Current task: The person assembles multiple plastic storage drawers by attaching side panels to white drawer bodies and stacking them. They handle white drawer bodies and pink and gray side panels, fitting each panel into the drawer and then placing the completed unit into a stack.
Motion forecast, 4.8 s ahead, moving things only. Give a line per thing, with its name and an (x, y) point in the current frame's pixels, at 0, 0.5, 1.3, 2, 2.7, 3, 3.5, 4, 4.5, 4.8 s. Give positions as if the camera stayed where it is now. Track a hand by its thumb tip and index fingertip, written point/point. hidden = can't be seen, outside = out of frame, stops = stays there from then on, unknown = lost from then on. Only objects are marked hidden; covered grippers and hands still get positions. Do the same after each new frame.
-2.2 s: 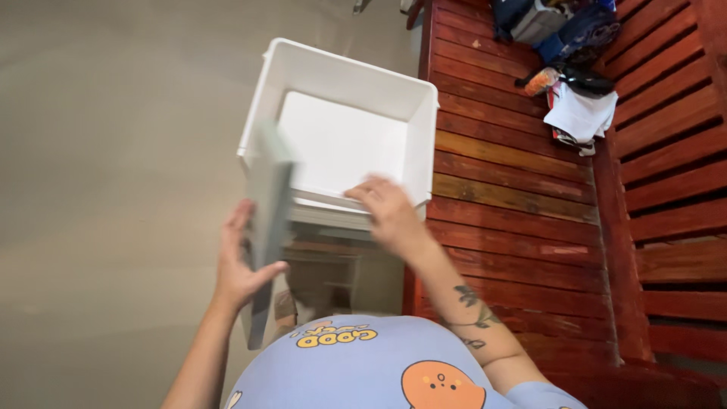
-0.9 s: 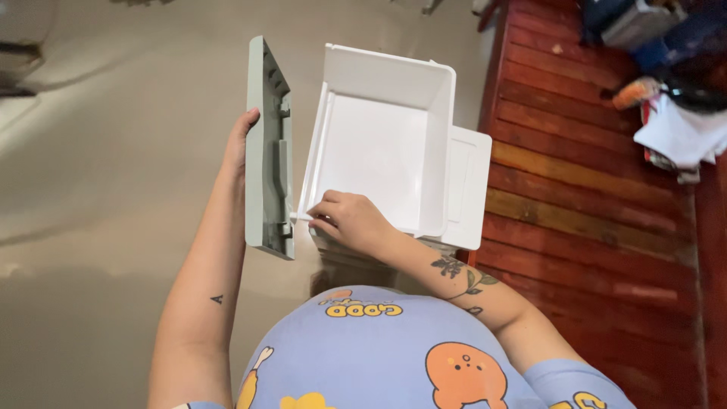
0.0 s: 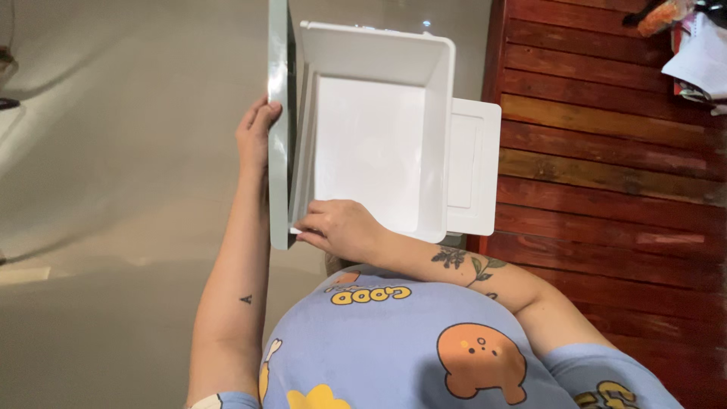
gray-green drawer panel: (281, 119) (288, 131) (297, 138) (296, 141) (296, 137) (284, 79) (284, 26) (272, 103) (273, 97) (288, 93)
white plastic drawer body: (373, 136) (372, 136) (369, 150) (372, 148) (362, 147) (369, 105) (393, 35) (347, 105) (348, 117) (374, 122)
left hand: (273, 109)/(272, 97) (283, 110)/(282, 96) (297, 111)/(296, 100) (295, 115)/(298, 113) (297, 108)/(290, 117) (281, 69)/(265, 48) (263, 102)/(276, 67) (232, 144)/(268, 109) (298, 180)/(259, 147) (310, 183)/(276, 159)
right hand: (300, 238)/(301, 230) (310, 211)/(311, 200) (362, 44)/(350, 38) (361, 41)/(350, 39) (372, 54)/(377, 39) outside (394, 84)/(406, 85) (348, 195)/(346, 202) (330, 190)/(305, 185) (281, 144)/(267, 138)

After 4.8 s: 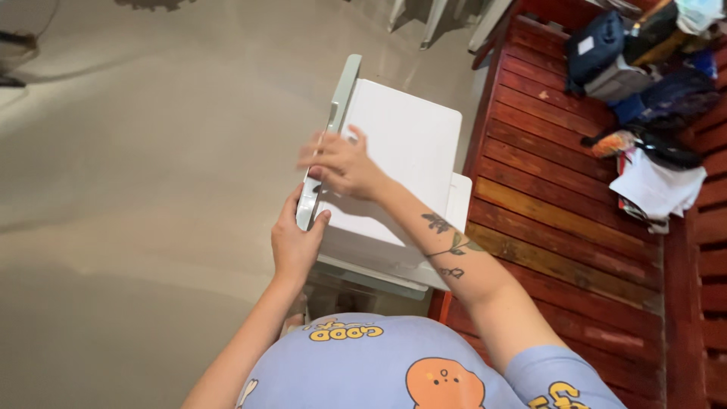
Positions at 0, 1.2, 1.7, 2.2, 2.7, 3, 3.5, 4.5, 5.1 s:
gray-green drawer panel: (329, 136) (336, 143) (350, 173) (333, 216) (334, 223) (332, 229) (337, 210) (369, 211) (336, 288)
white plastic drawer body: (392, 176) (400, 175) (390, 208) (389, 231) (389, 234) (387, 232) (392, 229) (411, 244) (347, 237)
left hand: (327, 213)/(303, 186) (331, 218)/(308, 196) (328, 236)/(319, 207) (374, 166)/(347, 134) (363, 164)/(348, 140) (362, 165)/(349, 143) (352, 167)/(342, 150) (318, 221)/(329, 255) (266, 263)/(272, 252)
right hand: (313, 175)/(302, 167) (337, 179)/(319, 172) (387, 84)/(379, 75) (364, 121)/(351, 108) (363, 126)/(353, 107) (362, 124)/(353, 115) (351, 126)/(364, 108) (419, 138)/(437, 116) (446, 252)/(417, 244)

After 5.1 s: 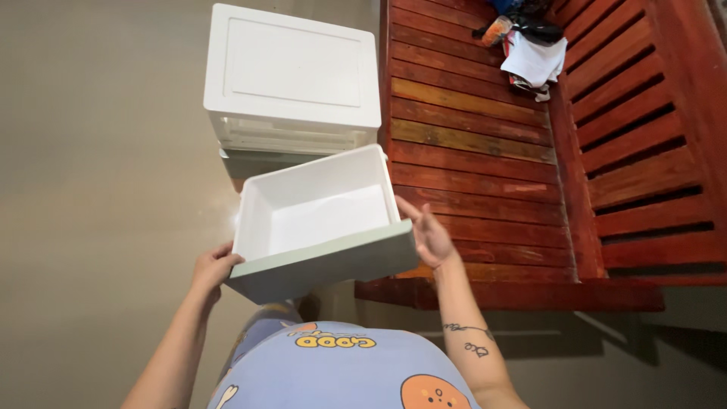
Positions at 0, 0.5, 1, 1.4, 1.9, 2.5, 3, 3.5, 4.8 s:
gray-green drawer panel: (324, 264) (301, 252) (300, 230) (303, 218) (304, 197) (312, 169) (314, 138) (308, 136) (327, 147)
white plastic drawer body: (318, 210) (292, 194) (300, 179) (305, 171) (307, 164) (310, 156) hidden hidden hidden
left hand: (239, 259)/(239, 244) (223, 234)/(208, 196) (228, 207)/(217, 166) (237, 190)/(228, 151) (238, 171)/(228, 139) (166, 148)/(186, 142) (226, 112)/(215, 104) (203, 105)/(224, 99) (313, 210)/(301, 173)
right hand: (425, 204)/(392, 199) (367, 212)/(367, 193) (377, 200)/(380, 174) (378, 193)/(382, 169) (377, 178)/(383, 155) (418, 132)/(402, 126) (407, 122)/(386, 119) (412, 138)/(397, 129) (339, 199)/(355, 161)

